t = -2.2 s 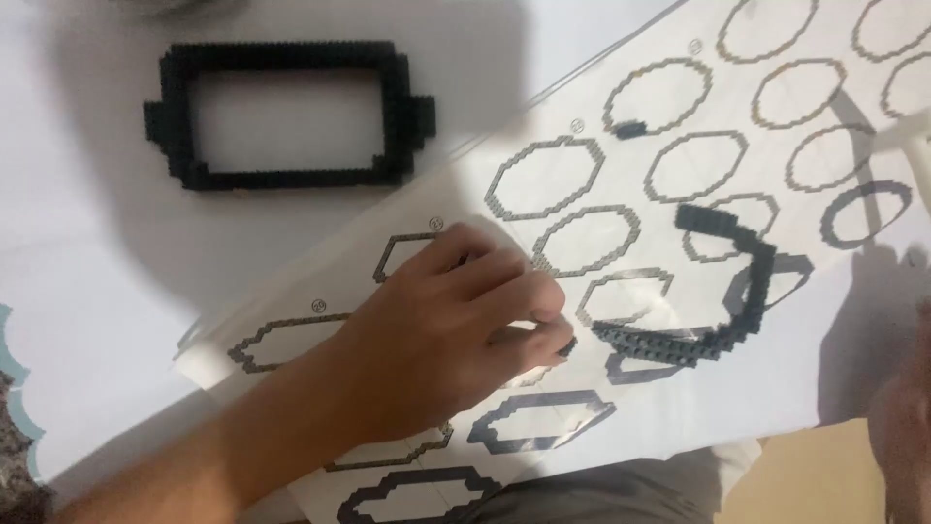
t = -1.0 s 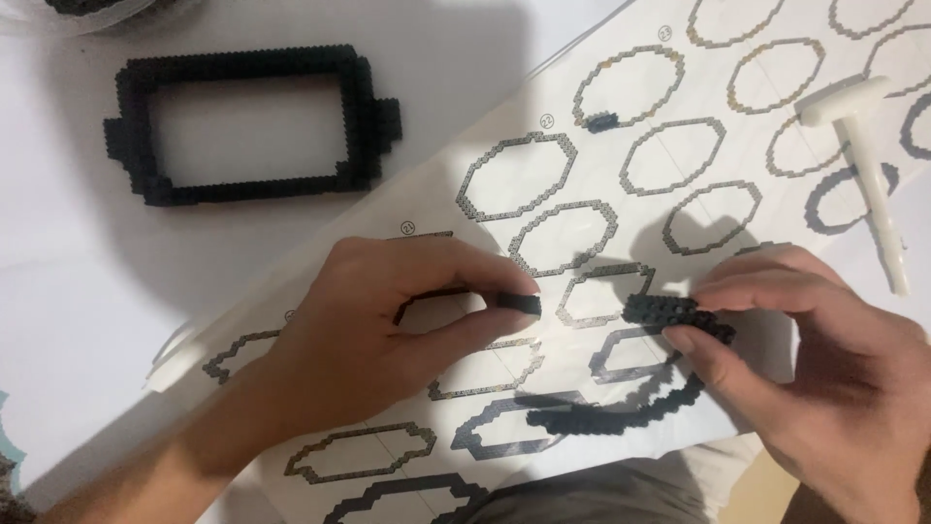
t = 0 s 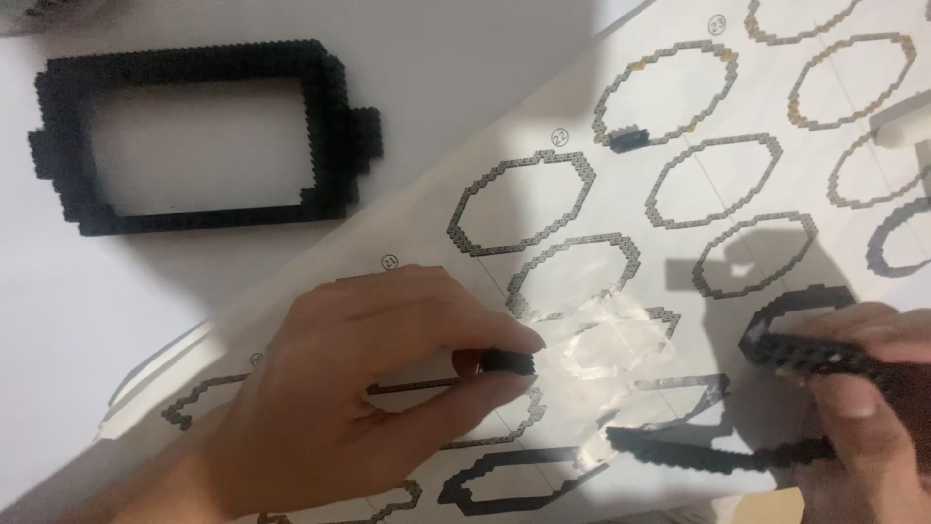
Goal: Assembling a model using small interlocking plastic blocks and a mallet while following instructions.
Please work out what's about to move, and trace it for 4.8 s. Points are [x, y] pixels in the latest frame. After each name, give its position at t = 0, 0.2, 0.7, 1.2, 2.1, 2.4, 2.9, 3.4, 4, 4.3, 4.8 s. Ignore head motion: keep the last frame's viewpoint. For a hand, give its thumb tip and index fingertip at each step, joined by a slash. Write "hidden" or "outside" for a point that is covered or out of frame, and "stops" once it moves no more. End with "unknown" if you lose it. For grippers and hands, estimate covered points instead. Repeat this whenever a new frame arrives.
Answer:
curved dark block assembly: [807, 400] [850, 381] [847, 379] [856, 374] [840, 375] [840, 366] [846, 365] [859, 385] [865, 397] [866, 411] [866, 423]
small black block piece: [508, 361] [516, 361] [520, 364] [528, 365] [526, 367] [529, 366] [535, 360] [528, 347] [505, 351] [496, 323] [517, 396]
left hand: [523, 383]/[535, 354] [512, 366]/[532, 347] [529, 381]/[536, 350] [537, 381]/[542, 349] [539, 385]/[537, 354] [538, 381]/[540, 353] [536, 375]/[546, 342] [514, 367]/[521, 351] [509, 379]/[517, 331] [477, 334]/[494, 291] [480, 391]/[538, 363]
right hand: [838, 384]/[865, 354] [887, 371]/[880, 345] [861, 373]/[890, 342] [821, 348]/[868, 342] [809, 341]/[849, 336] [815, 345]/[862, 338] [829, 355]/[874, 339] [845, 386]/[889, 349] [855, 395]/[869, 352] [856, 403]/[862, 372] [870, 394]/[870, 359]

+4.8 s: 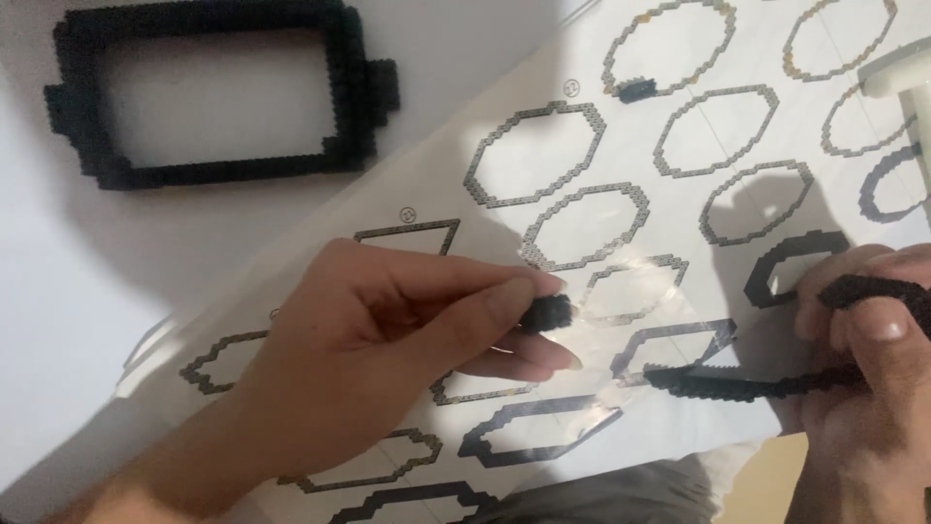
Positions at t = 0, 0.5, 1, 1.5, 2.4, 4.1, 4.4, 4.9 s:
curved dark block assembly: [866, 327] [852, 337] [674, 418] [638, 408] [628, 407] [634, 413] stops
small black block piece: [545, 313] [555, 335] [556, 361] [546, 367] [543, 374] stops
left hand: [513, 303]/[561, 287] [524, 353]/[565, 312] [526, 372]/[562, 335] [521, 378]/[558, 339] [522, 381]/[553, 345] [526, 391]/[556, 360] stops
right hand: [866, 314]/[862, 289] [863, 325]/[842, 321] [676, 380]/[645, 361] [615, 370]/[599, 361] [607, 369]/[589, 365] [606, 372]/[593, 375] [608, 365]/[596, 371] [595, 364]/[585, 371]

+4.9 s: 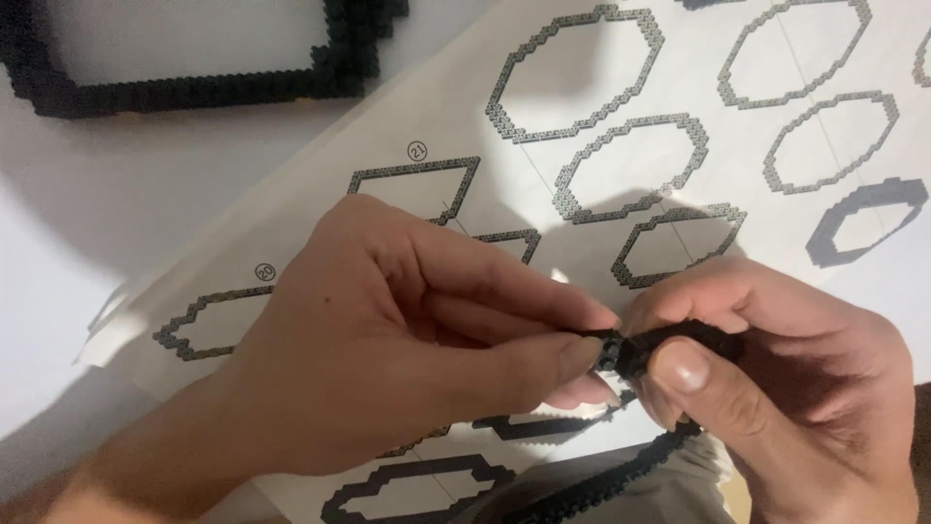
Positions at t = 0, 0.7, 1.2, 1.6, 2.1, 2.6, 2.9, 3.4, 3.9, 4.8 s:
curved dark block assembly: [692, 393] [686, 373] [690, 370] [699, 362] [726, 388] [719, 391] [710, 396] [704, 384] [705, 381] [770, 392]
small black block piece: [607, 349] [603, 340] [604, 334] [612, 324] [617, 354] [615, 313] [603, 314] [592, 309] [588, 310] [641, 386]
left hand: [583, 364]/[615, 323] [576, 361]/[603, 316] [580, 357]/[603, 315] [594, 364]/[618, 293] [649, 414]/[676, 362] [645, 339]/[650, 358] [636, 338]/[638, 371] [624, 327]/[632, 359] [612, 326]/[629, 357] [688, 417]/[690, 364]
right hand: [653, 331]/[634, 339] [637, 326]/[622, 336] [638, 324]/[625, 326] [651, 319]/[634, 326] [674, 375]/[681, 347] [664, 357]/[672, 345] [644, 347]/[650, 365] [625, 344]/[637, 359] [621, 343]/[636, 360] [687, 415]/[690, 371]

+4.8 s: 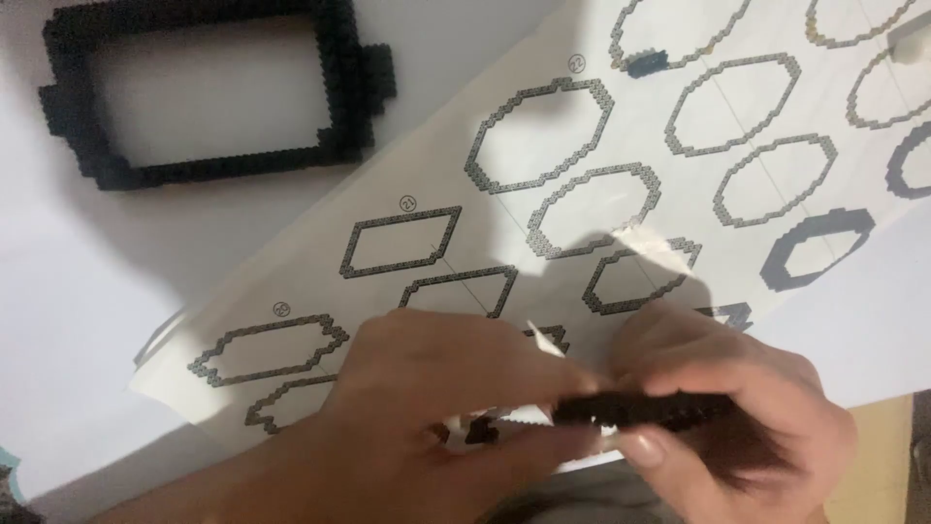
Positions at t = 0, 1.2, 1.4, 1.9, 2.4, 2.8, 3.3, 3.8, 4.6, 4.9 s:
curved dark block assembly: [676, 413] [673, 366] [661, 378] [614, 433] [602, 428] [609, 419] [607, 432] [622, 473] [636, 436] [667, 407]
small black block piece: [579, 409] [571, 344] [558, 341] [545, 345] [541, 342] [545, 338] [540, 344] [538, 393] [551, 380] [556, 374]
left hand: [597, 434]/[605, 393] [574, 361]/[604, 326] [567, 363]/[587, 371] [562, 364]/[553, 415] [556, 360]/[551, 402] [558, 356]/[573, 401] [556, 381]/[580, 390] [562, 413]/[497, 440] [549, 395]/[548, 426] [535, 364]/[554, 407]
right hand: [623, 433]/[632, 395] [621, 391]/[616, 353] [611, 374]/[622, 370] [563, 388]/[586, 414] [556, 383]/[563, 411] [571, 385]/[593, 405] [572, 397]/[574, 420] [574, 420]/[595, 447] [612, 443]/[589, 427] [630, 395]/[594, 362]

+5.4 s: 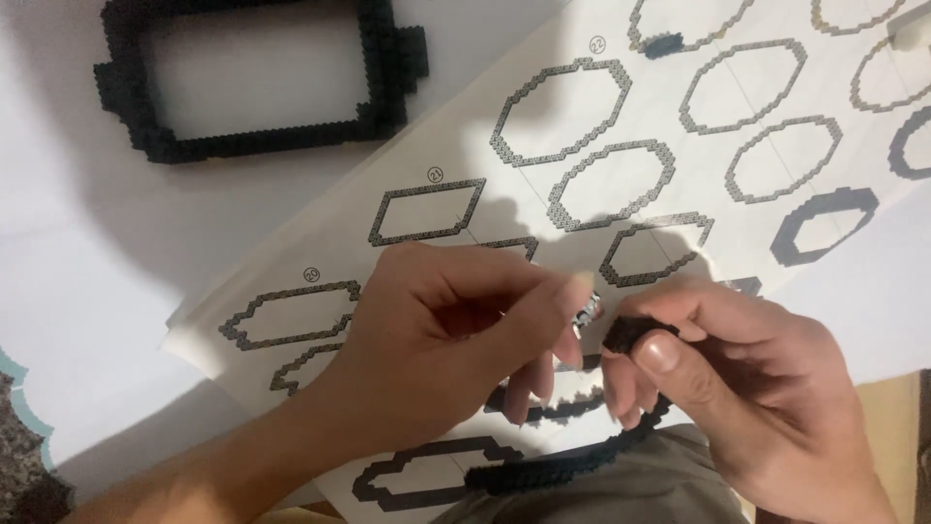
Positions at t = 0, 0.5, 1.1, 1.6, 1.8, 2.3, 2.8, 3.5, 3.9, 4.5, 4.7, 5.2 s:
curved dark block assembly: [655, 393] [659, 383] [658, 381] [653, 378] [650, 378] [652, 377] [648, 375] [647, 377] [646, 373] [651, 357] [679, 352] [682, 362]
small black block piece: [586, 314] hidden hidden [584, 312] [581, 316] [578, 321] [575, 320] [571, 321] [573, 312] [577, 299] [578, 294] hidden
left hand: [580, 294]/[581, 359] [581, 302]/[593, 348] [578, 300]/[572, 362] [569, 296]/[575, 363] [567, 295]/[570, 366] [565, 297]/[570, 363] [563, 295]/[571, 364] [559, 296]/[567, 360] [557, 296]/[570, 355] [562, 298]/[571, 355] [585, 309]/[609, 337] [595, 317]/[602, 329]
right hand: [644, 343]/[605, 357] [642, 330]/[612, 356] [633, 330]/[603, 355] [624, 327]/[604, 359] [625, 325]/[604, 363] [629, 330]/[602, 343] [626, 330]/[609, 352] [620, 329]/[611, 347] [631, 330]/[625, 343] [633, 335]/[634, 343] [641, 339]/[643, 344] [620, 343]/[630, 353]

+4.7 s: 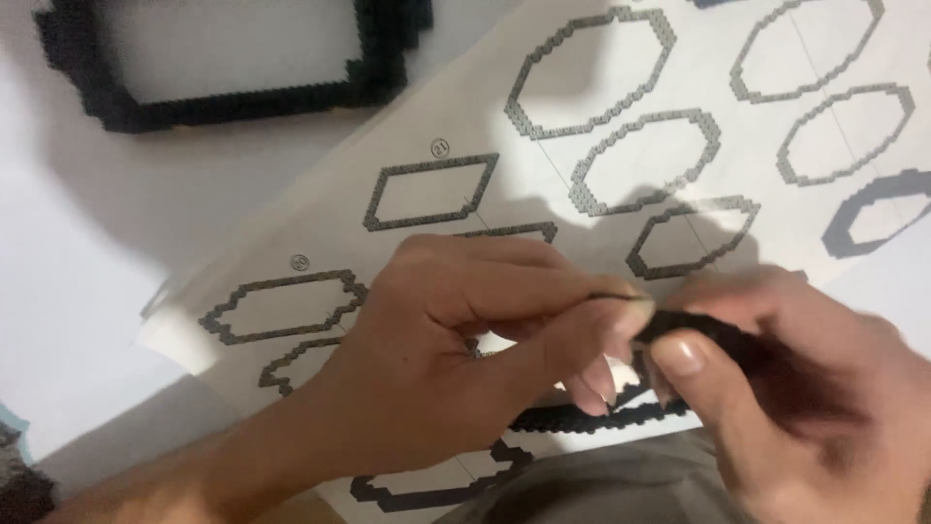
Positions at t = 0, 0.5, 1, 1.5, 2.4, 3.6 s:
curved dark block assembly: [713, 357] [723, 375] [697, 365] [700, 350] [731, 359] outside
small black block piece: [608, 300] hidden hidden hidden [632, 293] hidden
left hand: [620, 323]/[643, 351] [629, 329]/[634, 340] [597, 314]/[617, 309] [600, 307]/[621, 322] [666, 352]/[644, 290] [889, 484]/[884, 389]
right hand: [669, 341]/[669, 345] [649, 350]/[658, 359] [633, 329]/[609, 338] [630, 320]/[620, 340] [686, 332]/[713, 277] outside

